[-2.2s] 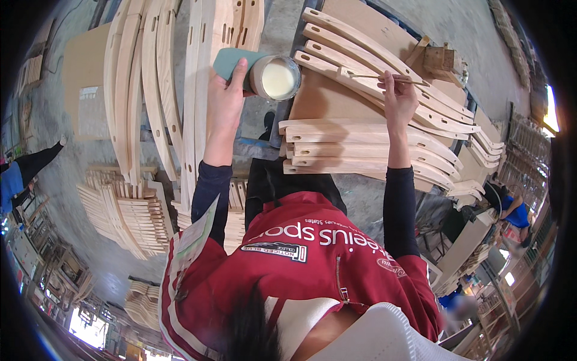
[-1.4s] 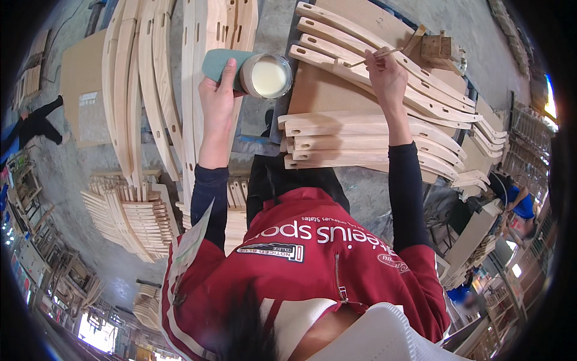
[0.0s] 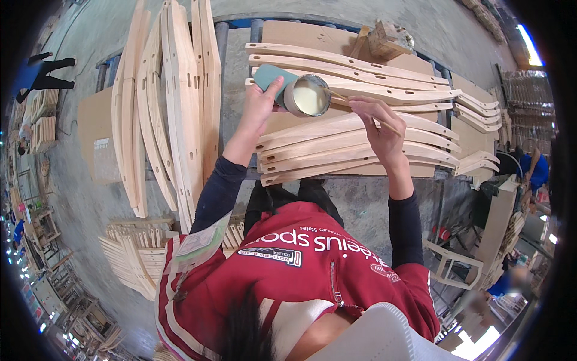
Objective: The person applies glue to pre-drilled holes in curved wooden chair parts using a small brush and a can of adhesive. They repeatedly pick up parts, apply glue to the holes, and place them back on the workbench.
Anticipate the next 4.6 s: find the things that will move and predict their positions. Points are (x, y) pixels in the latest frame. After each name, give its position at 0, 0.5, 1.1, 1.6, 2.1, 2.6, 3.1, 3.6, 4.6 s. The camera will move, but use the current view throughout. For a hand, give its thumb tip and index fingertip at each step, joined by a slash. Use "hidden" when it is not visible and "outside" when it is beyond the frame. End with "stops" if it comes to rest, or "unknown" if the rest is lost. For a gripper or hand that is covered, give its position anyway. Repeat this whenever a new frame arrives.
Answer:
small glue can with teal pad: (306, 96) (352, 115) (323, 38) (336, 43) stops
thin wooden glue brush: (365, 111) (409, 151) (452, 240) (437, 260) (416, 261) (422, 246) (411, 270) (475, 197) (449, 157)
curved wooden chair leg: (361, 91) (361, 91) (361, 91) (361, 91) (406, 95) (477, 133) stops
left hand: (281, 76)/(284, 79) (322, 91)/(321, 92) (303, 26)/(301, 30) (346, 69)/(339, 57) (366, 96)/(362, 83) (456, 132)/(454, 121) (476, 134)/(478, 130) (454, 172)/(451, 168) (448, 157)/(447, 157)
right hand: (359, 110)/(355, 104) (412, 155)/(410, 153) (448, 240)/(452, 235) (433, 259)/(438, 254) (414, 259)/(417, 256) (422, 245)/(422, 244) (413, 265)/(413, 265) (477, 197)/(476, 191) (457, 164)/(450, 158)

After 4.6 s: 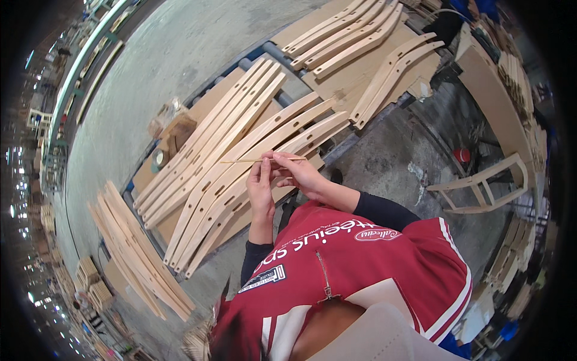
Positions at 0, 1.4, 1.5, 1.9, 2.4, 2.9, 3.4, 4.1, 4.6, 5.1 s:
thin wooden glue brush: (263, 161) (283, 150) (285, 145) (314, 127) (334, 126) (327, 125) (333, 125) (313, 130) (311, 130) (321, 131)
left hand: (264, 160)/(271, 157) (288, 156)/(294, 158) (289, 155)/(295, 155) (308, 159)/(310, 151) (325, 172)/(323, 170) (324, 176)/(323, 173) (329, 179)/(327, 173) (320, 183)/(313, 181) (319, 174)/(316, 165) (326, 174)/(322, 164)
right hand: (276, 156)/(266, 159) (293, 163)/(288, 176) (294, 160)/(288, 173) (320, 146)/(303, 148) (339, 142)/(319, 143) (330, 141)/(311, 146) (335, 143)/(316, 151) (316, 146)/(302, 158) (316, 142)/(307, 161) (333, 136)/(329, 169)

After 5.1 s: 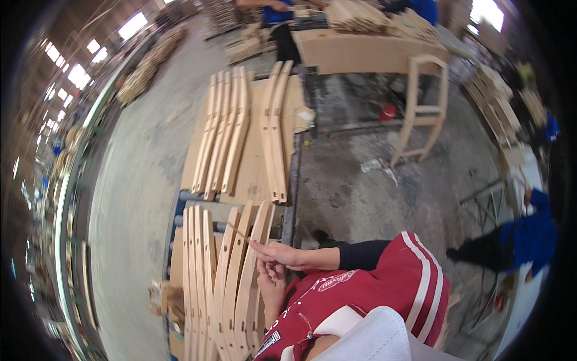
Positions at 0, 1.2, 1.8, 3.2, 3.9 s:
thin wooden glue brush: (248, 239) (265, 229) (276, 205) (256, 218) (253, 238)
left hand: (281, 262)/(274, 256) (291, 254)/(286, 256) (292, 246)/(282, 251) (288, 255)/(281, 258) (291, 263)/(283, 258)
right hand: (254, 239)/(275, 260) (269, 227)/(284, 248) (288, 214)/(288, 244) (267, 226)/(276, 255) (261, 243)/(271, 269)

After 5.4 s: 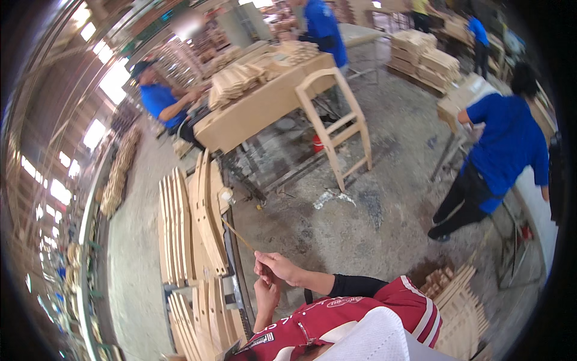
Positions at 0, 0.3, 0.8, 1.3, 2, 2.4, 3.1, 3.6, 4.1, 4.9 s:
thin wooden glue brush: (248, 245) (234, 289) (230, 286) (232, 286) (232, 292) (228, 302) (230, 298) (230, 295) (226, 308) (213, 355)
left hand: (276, 276)/(273, 283) (268, 304)/(267, 306) (261, 306)/(259, 304) (263, 304)/(260, 301) (268, 309)/(265, 304) (268, 315)/(263, 311) (268, 311)/(266, 310) (269, 308)/(266, 303) (256, 312)/(253, 308) (227, 346)/(232, 342)
right hand: (257, 253)/(260, 271) (239, 290)/(243, 305) (237, 292)/(234, 298) (239, 290)/(236, 298) (244, 298)/(242, 305) (241, 306)/(243, 315) (243, 302)/(240, 309) (242, 299)/(241, 305) (240, 310)/(240, 309) (253, 299)/(256, 299)

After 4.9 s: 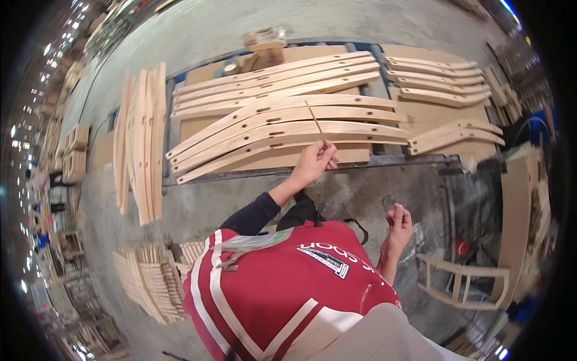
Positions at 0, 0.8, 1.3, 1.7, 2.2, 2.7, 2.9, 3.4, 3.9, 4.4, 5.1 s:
thin wooden glue brush: (317, 126) (305, 43) (288, 49) (303, 50) (303, 50) hidden hidden hidden hidden hidden hidden
pair of curved wooden chair legs: (458, 133) (458, 133) (458, 133) (458, 133) (458, 133) (454, 128) (454, 129) (458, 113) stops
left hand: (332, 148)/(334, 152) (312, 44)/(312, 48) (300, 48)/(302, 51) (301, 58)/(304, 62) (271, 115)/(277, 116) (294, 110)/(294, 110) (323, 116)/(322, 117) (323, 123)/(320, 124) (328, 129)/(326, 128) (296, 149)/(294, 147) (218, 164)/(202, 134)
right hand: (399, 207)/(395, 206) (391, 196)/(385, 200) (381, 210)/(375, 213) (371, 181)/(365, 184) (396, 156)/(394, 157) (422, 139)/(435, 151) (421, 132)/(436, 147) (427, 116)/(444, 128) (435, 142)/(445, 149) (370, 147)/(378, 118) (338, 121)/(327, 87)

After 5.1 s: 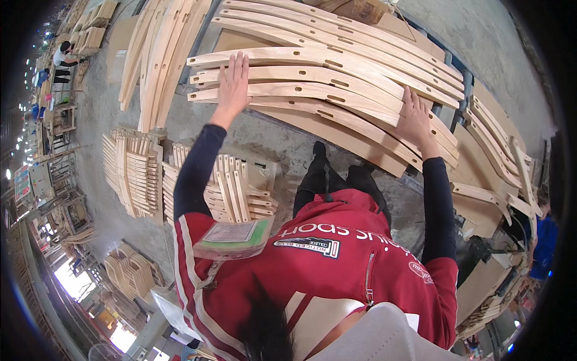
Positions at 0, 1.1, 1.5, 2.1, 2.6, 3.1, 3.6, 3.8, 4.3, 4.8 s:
bundle of three curved wooden chair legs: (329, 83) (329, 83) (317, 126) (405, 166) (453, 202) (479, 183) (478, 176) stops
left hand: (249, 94)/(246, 56) (235, 97)/(238, 56) (239, 171)/(227, 131) (322, 178)/(340, 139) (423, 223)/(431, 193) (463, 191)/(476, 170) (428, 222)/(431, 207) (380, 214)/(377, 201) (296, 232)/(293, 231) (304, 220)/(301, 219)
right hand: (397, 124)/(409, 86) (366, 125)/(356, 118) (366, 134)/(352, 121) (432, 192)/(431, 173) (465, 221)/(463, 206) (486, 201)/(482, 193) (464, 222)/(457, 224) (481, 255)/(478, 253) outside outside

